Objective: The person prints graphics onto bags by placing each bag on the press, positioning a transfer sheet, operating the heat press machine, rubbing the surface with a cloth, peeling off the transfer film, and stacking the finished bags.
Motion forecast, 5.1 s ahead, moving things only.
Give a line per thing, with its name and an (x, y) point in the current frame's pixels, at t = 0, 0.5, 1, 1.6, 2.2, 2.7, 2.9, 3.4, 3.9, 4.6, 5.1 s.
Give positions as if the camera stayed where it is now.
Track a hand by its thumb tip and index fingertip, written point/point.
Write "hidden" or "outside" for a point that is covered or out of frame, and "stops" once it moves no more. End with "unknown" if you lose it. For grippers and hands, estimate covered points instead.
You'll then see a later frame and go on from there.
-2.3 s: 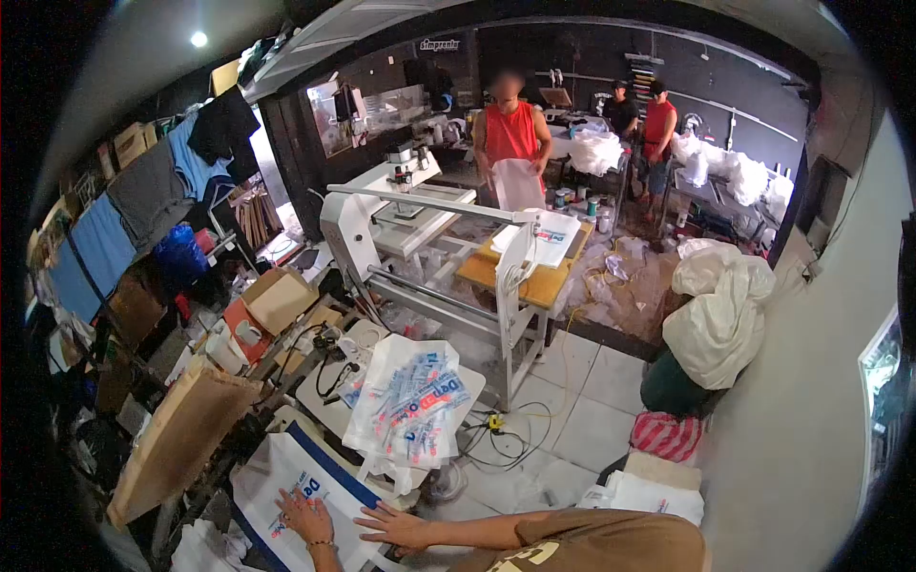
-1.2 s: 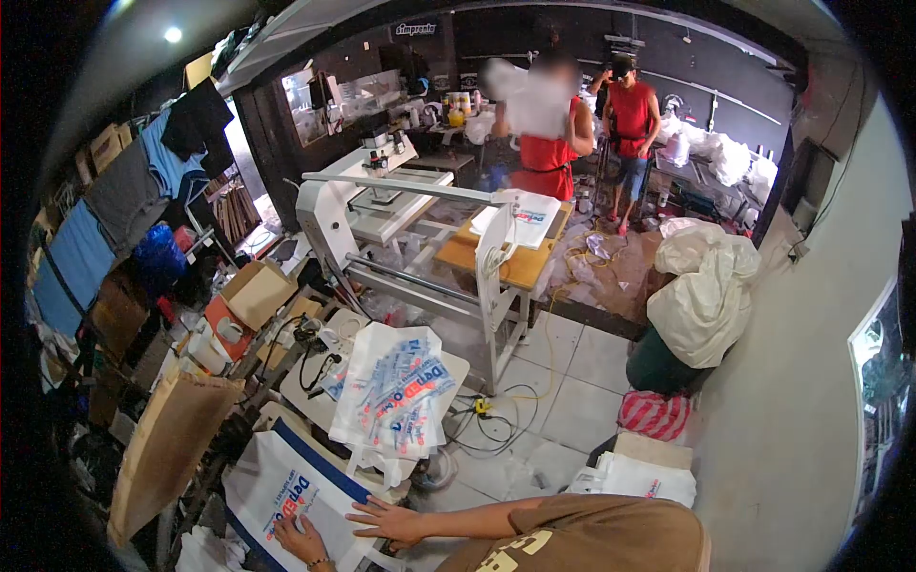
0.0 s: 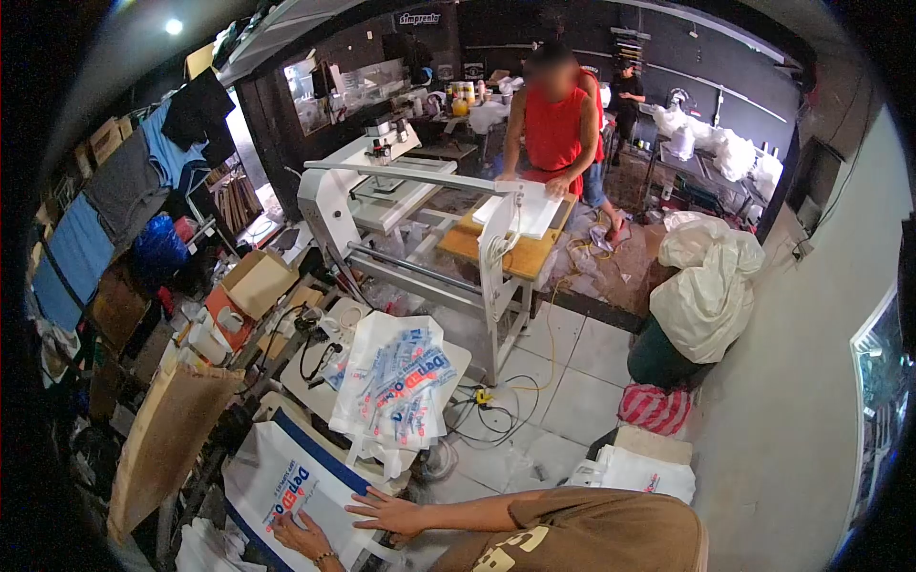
left hand: (297, 509)/(287, 512) (295, 506)/(275, 508) (300, 504)/(275, 505) (323, 482)/(299, 470) (310, 518)/(284, 512) (306, 524)/(277, 526) (306, 528)/(278, 531) (302, 527)/(280, 530) (303, 528)/(281, 530) (293, 539)/(277, 555) (290, 541)/(272, 564)
right hand: (396, 537)/(350, 520) (398, 540)/(351, 520) (395, 541)/(350, 519) (397, 540)/(350, 521) (392, 536)/(347, 519) (405, 526)/(380, 510) (489, 469)/(482, 453) (579, 533)/(582, 543) (556, 486)/(574, 506) (404, 497)/(403, 488) (374, 519)/(359, 503)

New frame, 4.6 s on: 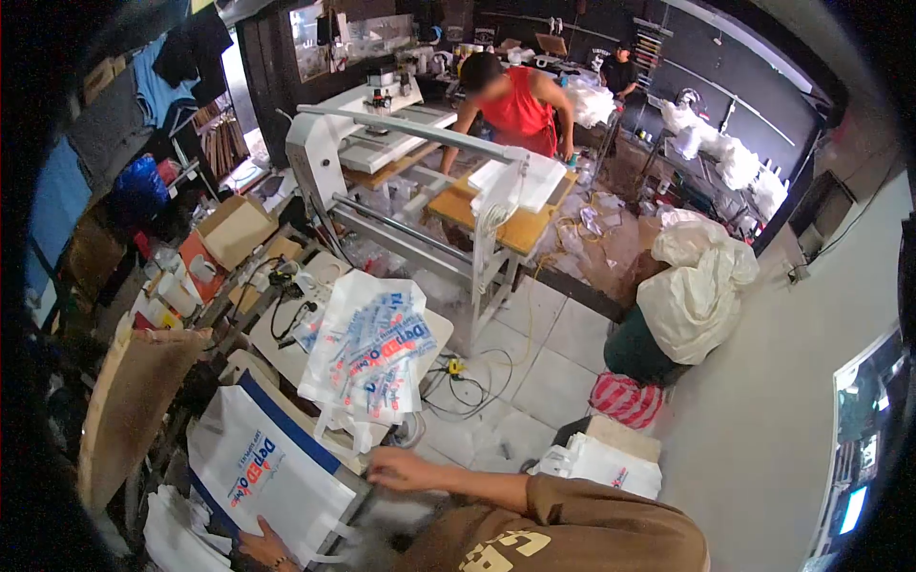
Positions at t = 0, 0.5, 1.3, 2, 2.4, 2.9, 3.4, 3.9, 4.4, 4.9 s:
left hand: (258, 513)/(243, 529) (255, 513)/(238, 538) (260, 530)/(253, 530) (240, 513)/(223, 515) (248, 514)/(233, 520) (240, 517)/(243, 533) (236, 512)/(230, 523) (237, 513)/(229, 524) (241, 513)/(232, 521) (245, 523)/(236, 526)
right hand: (376, 478)/(375, 469) (343, 500)/(328, 482) (336, 488)/(329, 469) (337, 502)/(328, 488) (334, 498)/(328, 486) (340, 500)/(328, 488) stops

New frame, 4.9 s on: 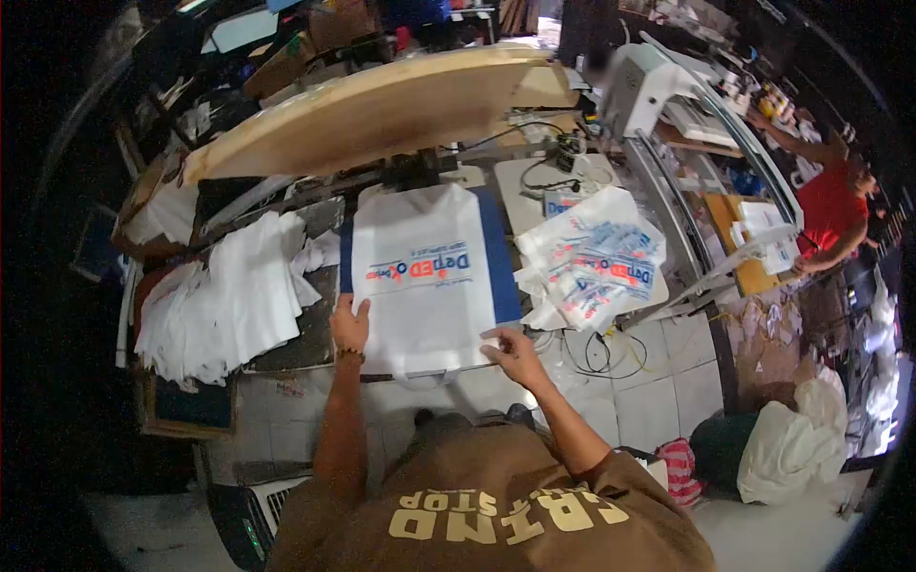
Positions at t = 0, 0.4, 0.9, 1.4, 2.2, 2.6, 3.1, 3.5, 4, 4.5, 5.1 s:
left hand: (363, 297)/(350, 293) (369, 275)/(357, 255) (375, 269)/(374, 267) (385, 283)/(385, 281) (464, 278)/(459, 274) (440, 249)/(436, 249) (428, 233)/(424, 237) (422, 227)/(418, 230) (407, 217)/(403, 218) (401, 213)/(397, 213) (419, 241)/(416, 232)
right hand: (482, 346)/(483, 335) (486, 343)/(494, 320) stops

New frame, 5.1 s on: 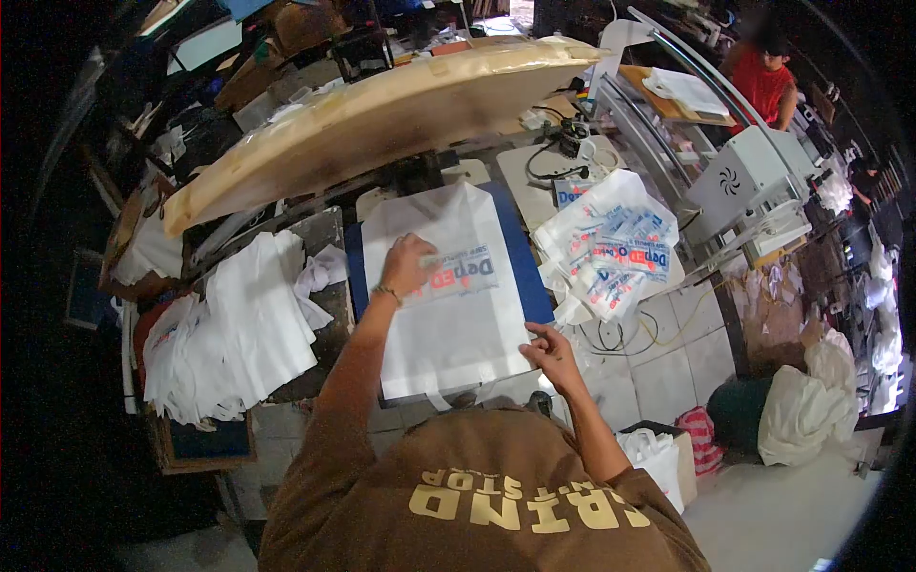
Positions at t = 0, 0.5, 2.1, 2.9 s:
heat press upper platen with handle: (375, 123) (452, 95) (624, 305) (624, 305)
left hand: (436, 251)/(431, 241) (495, 190)/(512, 148) (629, 324)/(588, 320) (590, 376)/(575, 358)
right hand: (521, 347)/(526, 325) (519, 343)/(527, 321) (591, 400)/(592, 386) (592, 431)/(585, 425)

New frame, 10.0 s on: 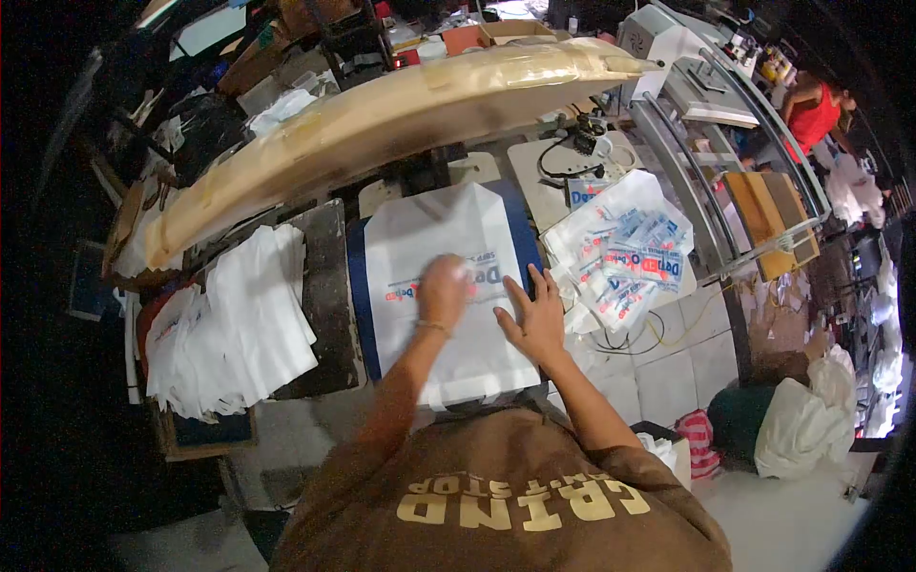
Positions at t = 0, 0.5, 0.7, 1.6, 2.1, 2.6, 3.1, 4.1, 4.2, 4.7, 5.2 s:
small pale rubbing cloth: (458, 272) (471, 262) (427, 268) (413, 290) (432, 302) (425, 285) (377, 287) (443, 272) (431, 263) (460, 303) (452, 337)
left hand: (469, 268)/(464, 263) (467, 256)/(462, 253) (442, 262)/(438, 260) (428, 276)/(423, 277) (425, 297)/(423, 294) (417, 279)/(416, 276) (397, 284)/(393, 279) (447, 265)/(444, 264) (438, 262)/(433, 261) (455, 300)/(453, 295) (427, 306)/(421, 295)
right hand: (500, 308)/(509, 274) (500, 307)/(507, 272) (500, 307)/(507, 273) (501, 309)/(508, 277) (499, 309)/(505, 276) (500, 311)/(508, 272) (500, 312)/(512, 271) (501, 311)/(521, 270) (502, 312)/(522, 271) (504, 314)/(524, 270) (480, 349)/(479, 321)

